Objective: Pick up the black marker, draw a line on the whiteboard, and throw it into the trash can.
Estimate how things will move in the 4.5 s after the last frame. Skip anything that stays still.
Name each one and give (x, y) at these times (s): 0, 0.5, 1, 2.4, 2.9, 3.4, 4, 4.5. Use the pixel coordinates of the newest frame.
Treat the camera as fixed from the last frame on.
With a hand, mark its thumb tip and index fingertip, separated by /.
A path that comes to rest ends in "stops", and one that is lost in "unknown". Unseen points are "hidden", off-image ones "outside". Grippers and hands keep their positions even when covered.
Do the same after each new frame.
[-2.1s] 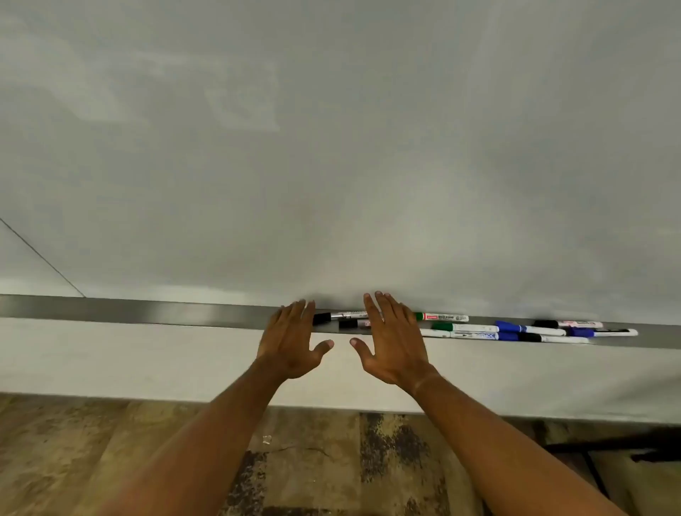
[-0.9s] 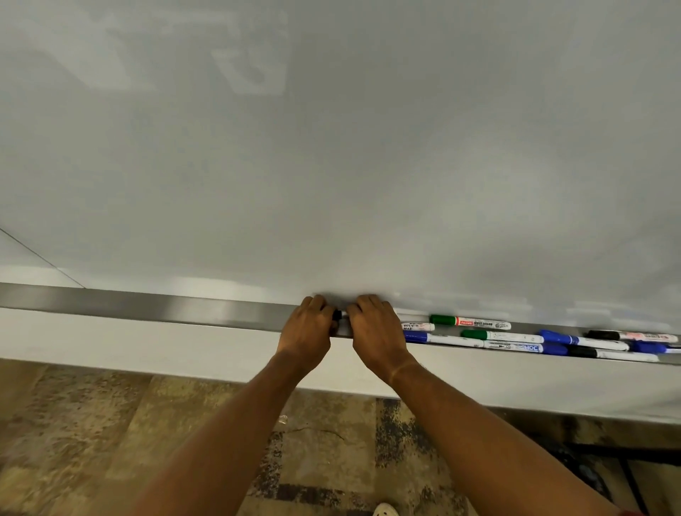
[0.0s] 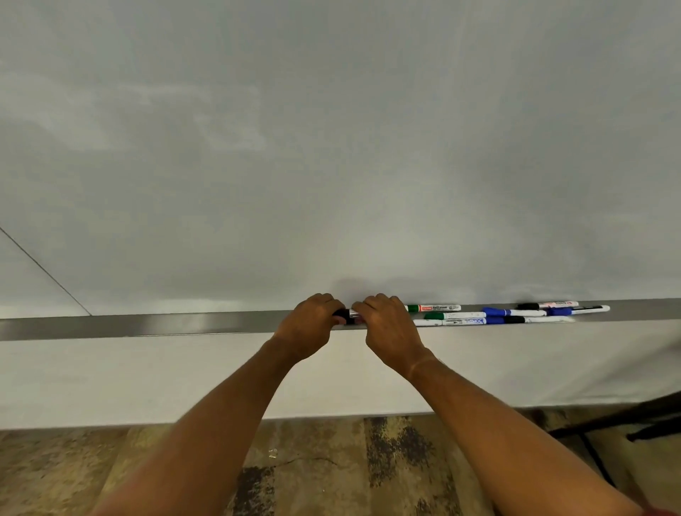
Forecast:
black marker with silver-white barrel: (362, 313) (382, 315) (396, 314) (432, 286) (430, 284) (465, 178) outside outside
left hand: (335, 317)/(343, 311) (358, 316)/(366, 313) (365, 317)/(378, 315) (345, 296)/(343, 290) (341, 305)/(341, 286) (332, 210)/(328, 188) (362, 37)/outside (361, 8)/outside
right hand: (375, 331)/(359, 314) (398, 333)/(381, 315) (408, 335)/(394, 316) (434, 301)/(423, 289) (422, 289)/(421, 281) (452, 185)/(455, 161) outside outside

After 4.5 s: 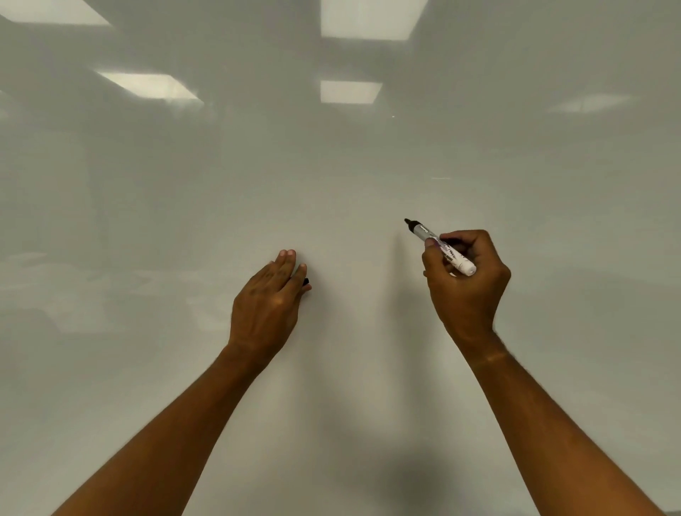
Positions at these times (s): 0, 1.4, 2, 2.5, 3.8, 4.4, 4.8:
black marker with silver-white barrel: (442, 248) (436, 267) (471, 252) (441, 300) (464, 444) (461, 476) outside
left hand: (304, 283)/(297, 264) (314, 306)/(308, 289) (341, 316)/(333, 299) (353, 324)/(344, 306) (460, 460)/(461, 446) (453, 502)/(455, 491) outside
right hand: (432, 240)/(443, 239) (448, 266)/(447, 251) (494, 246)/(495, 237) (483, 300)/(482, 287) (510, 468)/(502, 455) (494, 507)/(484, 483) outside

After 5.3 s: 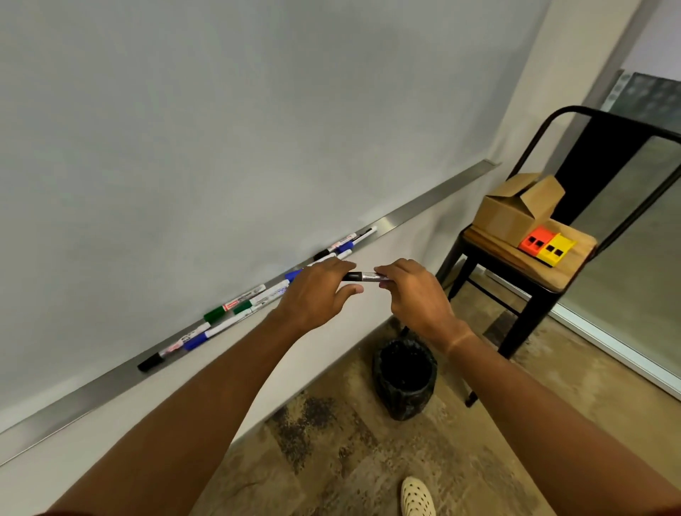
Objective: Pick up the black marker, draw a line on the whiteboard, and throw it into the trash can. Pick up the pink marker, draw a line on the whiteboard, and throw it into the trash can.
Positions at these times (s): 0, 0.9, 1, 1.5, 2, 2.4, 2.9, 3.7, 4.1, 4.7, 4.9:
black marker with silver-white barrel: (368, 277) (422, 355) (423, 367) (403, 379) (403, 379) (403, 379) (403, 379) hidden hidden hidden hidden
pink-labelled marker with black cap: (173, 347) (173, 347) (173, 347) (173, 347) (173, 347) (173, 347) (173, 347) (173, 347) (174, 348) (157, 352) (156, 359)
left hand: (362, 286)/(353, 267) (431, 324)/(406, 287) (428, 329)/(402, 294) (416, 333)/(392, 301) (415, 321)/(390, 287) (397, 311)/(368, 275) (325, 326)/(283, 291) (161, 384)/(105, 349) (148, 380)/(100, 355) (123, 392)/(115, 355) (116, 419)/(123, 382)
right hand: (382, 284)/(376, 266) (456, 326)/(452, 317) (455, 337)/(449, 327) (439, 328)/(437, 312) (432, 310)/(434, 294) (407, 295)/(413, 266) (342, 309)/(339, 272) (182, 363)/(178, 334) (172, 352)/(164, 352) (168, 357)/(142, 355) (155, 368)/(139, 359)

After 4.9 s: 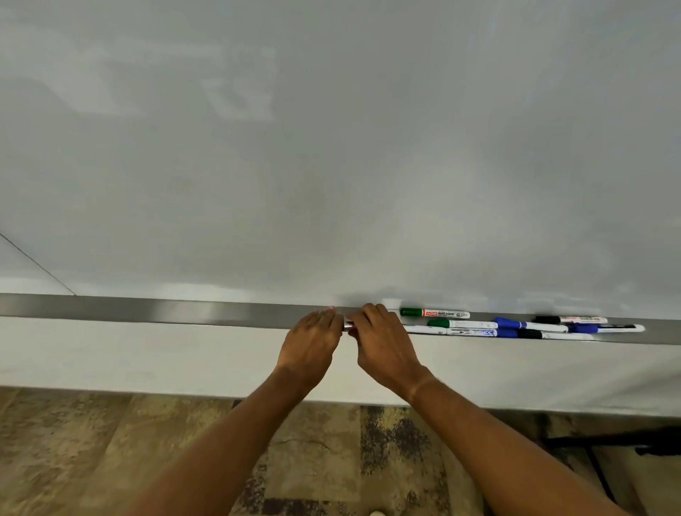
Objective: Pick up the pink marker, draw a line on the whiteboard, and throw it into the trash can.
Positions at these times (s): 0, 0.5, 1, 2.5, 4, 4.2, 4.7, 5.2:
pink-labelled marker with black cap: (355, 325) (364, 345) (394, 358) (425, 333) outside outside (501, 72) outside
left hand: (314, 356)/(333, 331) (332, 363)/(337, 346) (377, 368)/(380, 353) (324, 356)/(320, 354) (311, 89)/(327, 8) (311, 88)/(328, 8) (314, 102)/(324, 34) (320, 101)/(329, 44)
right hand: (358, 336)/(351, 321) (375, 365)/(363, 347) (410, 383)/(400, 366) (434, 353)/(424, 337) outside outside (515, 32)/(509, 25) outside

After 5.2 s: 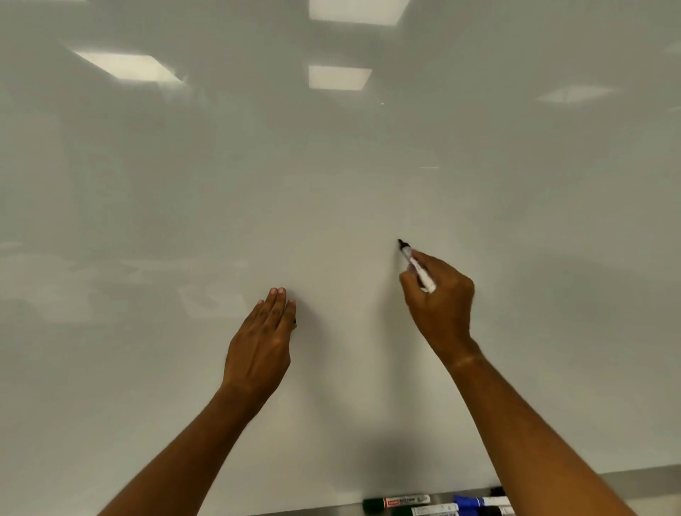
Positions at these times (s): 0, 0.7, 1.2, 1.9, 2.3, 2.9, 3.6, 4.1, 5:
pink-labelled marker with black cap: (418, 267) (477, 245) (472, 343) (428, 424) (433, 460) outside outside outside outside
left hand: (279, 331)/(284, 303) (308, 340)/(316, 309) (351, 351)/(358, 325) (430, 436)/(433, 423) (458, 473)/(461, 460) outside outside outside outside
right hand: (412, 268)/(411, 251) (488, 244)/(487, 230) (496, 346)/(493, 330) (488, 447)/(482, 429) (502, 487)/(494, 467) outside outside outside outside

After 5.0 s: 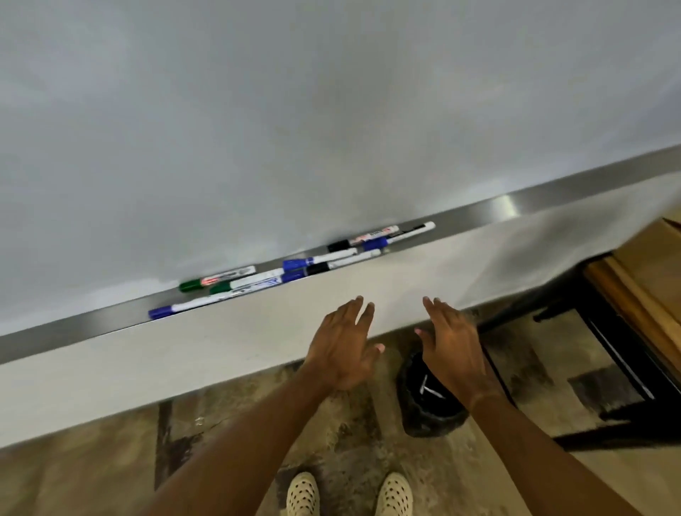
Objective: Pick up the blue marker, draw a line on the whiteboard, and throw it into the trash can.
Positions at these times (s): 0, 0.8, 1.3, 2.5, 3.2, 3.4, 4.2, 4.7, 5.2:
blue marker with white barrel: (191, 304) (191, 304) (190, 304) (137, 322) (251, 305) (185, 320) outside hidden outside
left hand: (383, 340)/(372, 296) (180, 339)/(141, 295) (146, 335)/(118, 295) (87, 345)/(97, 327) outside outside outside outside outside
right hand: (419, 328)/(427, 300) (213, 327)/(213, 290) (189, 315)/(178, 301) (141, 347)/(116, 332) (265, 332)/(239, 317) (175, 349)/(158, 332) outside unknown

